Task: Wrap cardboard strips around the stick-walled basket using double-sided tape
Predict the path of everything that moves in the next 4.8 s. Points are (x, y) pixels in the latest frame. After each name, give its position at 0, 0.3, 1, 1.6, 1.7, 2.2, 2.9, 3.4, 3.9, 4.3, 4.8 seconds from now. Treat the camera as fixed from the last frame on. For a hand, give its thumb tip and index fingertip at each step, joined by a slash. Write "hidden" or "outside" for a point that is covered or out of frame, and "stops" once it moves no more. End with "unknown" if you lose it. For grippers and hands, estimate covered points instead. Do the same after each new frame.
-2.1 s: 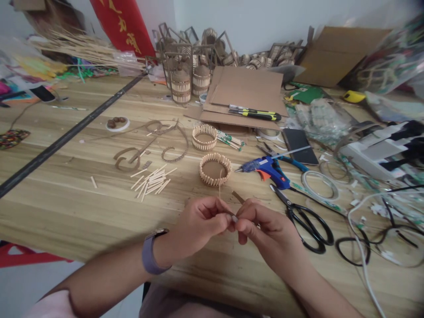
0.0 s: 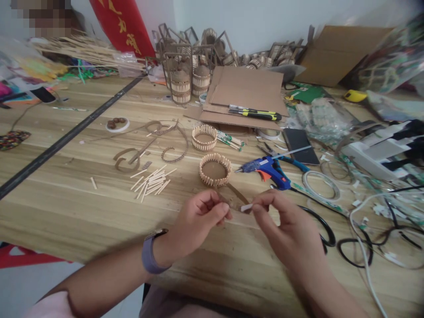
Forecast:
long brown cardboard strip: (232, 196) (231, 189) (234, 193) (229, 201) (226, 202) (224, 200) (219, 196) (222, 198) (222, 198) (220, 191) (211, 187)
white tape backing piece: hidden hidden hidden hidden hidden hidden hidden hidden (234, 211) (249, 206) hidden
left hand: (230, 205)/(225, 213) (221, 189)/(212, 197) (207, 180)/(205, 188) (233, 214)/(227, 217) (231, 215)/(223, 221) (230, 217)/(224, 221) (229, 211)/(220, 219) (228, 216)/(222, 226) (230, 216)/(223, 226) (225, 203)/(227, 207) (210, 187)/(214, 194)
right hand: (256, 203)/(255, 213) (322, 174)/(335, 162) (257, 208)/(254, 218) (238, 212)/(240, 222) (236, 213)/(238, 223) (243, 213)/(242, 225) (239, 212)/(236, 217) (239, 213)/(237, 220) (242, 214)/(237, 222) (261, 200)/(260, 209) (310, 174)/(302, 171)

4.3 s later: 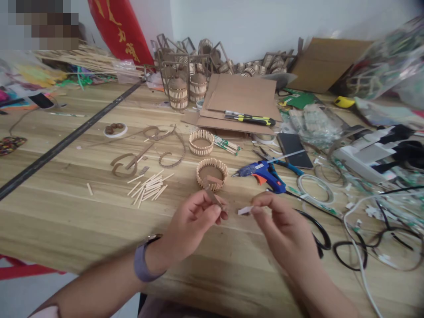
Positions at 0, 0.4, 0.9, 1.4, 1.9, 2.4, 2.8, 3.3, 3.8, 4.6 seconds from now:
long brown cardboard strip: (216, 196) (207, 192) (214, 196) (208, 205) (207, 198) (205, 201) (210, 209) (213, 211) (214, 212) (222, 273)
left hand: (221, 207)/(223, 212) (206, 192)/(210, 198) (217, 210)/(223, 195) (227, 222)/(227, 228) (226, 211)/(227, 218) (221, 210)/(221, 218) (226, 218)/(230, 223) (225, 218)/(230, 223) (226, 220)/(230, 226) (222, 266)/(220, 282)
right hand: (257, 204)/(255, 213) (302, 178)/(296, 175) (236, 213)/(236, 221) (233, 220)/(234, 230) (239, 238)/(256, 243) (246, 215)/(243, 215) (238, 216)/(234, 221) (239, 216)/(234, 223) (238, 217)/(235, 225) (315, 196)/(310, 189)

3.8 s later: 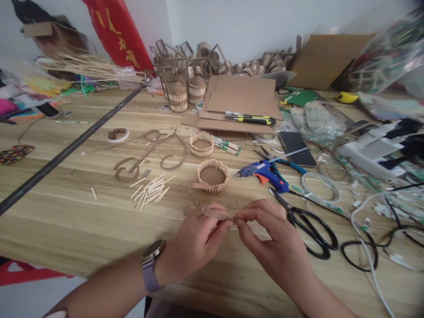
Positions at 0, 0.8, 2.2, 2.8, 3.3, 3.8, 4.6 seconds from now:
long brown cardboard strip: (215, 213) (222, 274) hidden (310, 307) (313, 300) stops
round stick-walled basket: (213, 175) (213, 175) (224, 181) (234, 255) (233, 263) stops
left hand: (228, 221)/(232, 227) (221, 266)/(221, 284) (235, 196)/(228, 198) (242, 253)/(236, 248) (242, 236)/(234, 255) (249, 247)/(231, 258) (246, 247)/(233, 257)
right hand: (240, 218)/(237, 226) (317, 195)/(311, 187) unknown

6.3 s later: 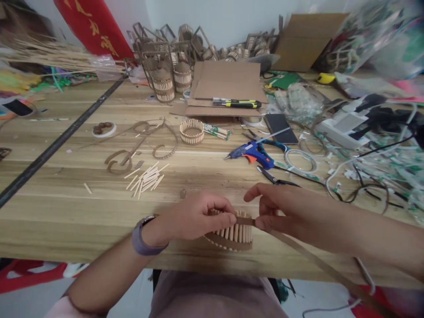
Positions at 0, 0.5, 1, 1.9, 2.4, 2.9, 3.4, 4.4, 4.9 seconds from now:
long brown cardboard strip: (295, 246) (294, 248) (247, 231) (246, 231) (246, 234) (249, 227) (244, 233) (248, 230) (250, 228)
round stick-walled basket: (230, 230) (231, 235) (231, 238) (231, 231) (234, 235) (225, 227) (231, 237) (237, 229) (233, 223)
left hand: (236, 219)/(231, 228) (237, 224)/(231, 232) (235, 226)/(230, 232) (238, 225)/(226, 233) (238, 228)/(224, 235) (232, 220)/(217, 227) (230, 229)/(218, 235) (245, 232)/(233, 237) (244, 226)/(231, 234)
right hand: (254, 216)/(245, 210) (252, 226)/(249, 236) (253, 229)/(250, 241) (253, 231)/(241, 229) (258, 226)/(250, 234) (268, 223)/(251, 216) (257, 227)/(252, 234) (258, 227)/(242, 218) (256, 230)/(245, 227)

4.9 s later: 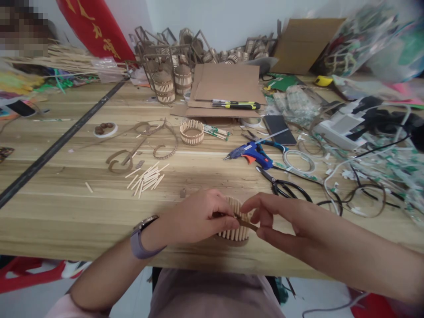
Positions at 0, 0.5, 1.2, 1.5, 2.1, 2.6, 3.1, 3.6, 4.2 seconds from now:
long brown cardboard strip: (248, 225) (248, 225) (244, 224) (242, 225) (239, 218) (244, 220) (241, 224) (238, 226) (255, 218)
left hand: (243, 223)/(230, 232) (239, 222)/(229, 230) (242, 227)/(229, 236) (239, 227)/(230, 236) (242, 227)/(238, 232) (235, 222)/(226, 230) (236, 231)/(225, 235) (233, 231)/(228, 230) (237, 222)/(231, 230)
right hand: (254, 227)/(244, 225) (255, 226)/(242, 220) (250, 219)/(243, 227) (250, 219)/(250, 233) (249, 217)/(243, 212) (259, 215)/(261, 223) (254, 211)/(258, 223) (254, 214)/(250, 229) (251, 219)/(239, 213)

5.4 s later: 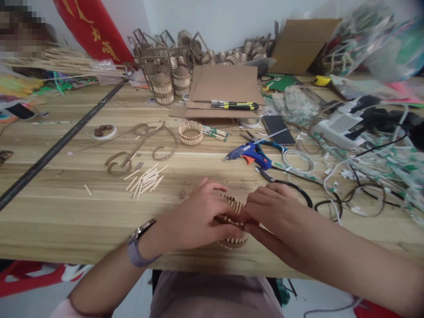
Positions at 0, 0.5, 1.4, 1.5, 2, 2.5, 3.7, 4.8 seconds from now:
long brown cardboard strip: (237, 225) (235, 229) (237, 232) (236, 228) (246, 214) (248, 217) (225, 218) (229, 212)
round stick-walled basket: (231, 221) (229, 218) (234, 220) (233, 216) (230, 212) (226, 210) (215, 199) (215, 198)
left hand: (243, 235)/(242, 228) (235, 238)/(228, 237) (242, 243)/(243, 243) (241, 236)/(241, 238) (241, 232)/(229, 224) (243, 226)/(237, 226) (217, 218)/(218, 212) (226, 212)/(220, 219)
right hand: (245, 216)/(246, 231) (245, 218)/(245, 233) (239, 223)/(248, 237) (239, 224)/(246, 229) (264, 218)/(270, 227) (265, 217)/(273, 230) (231, 215)/(229, 222) (233, 215)/(229, 216)

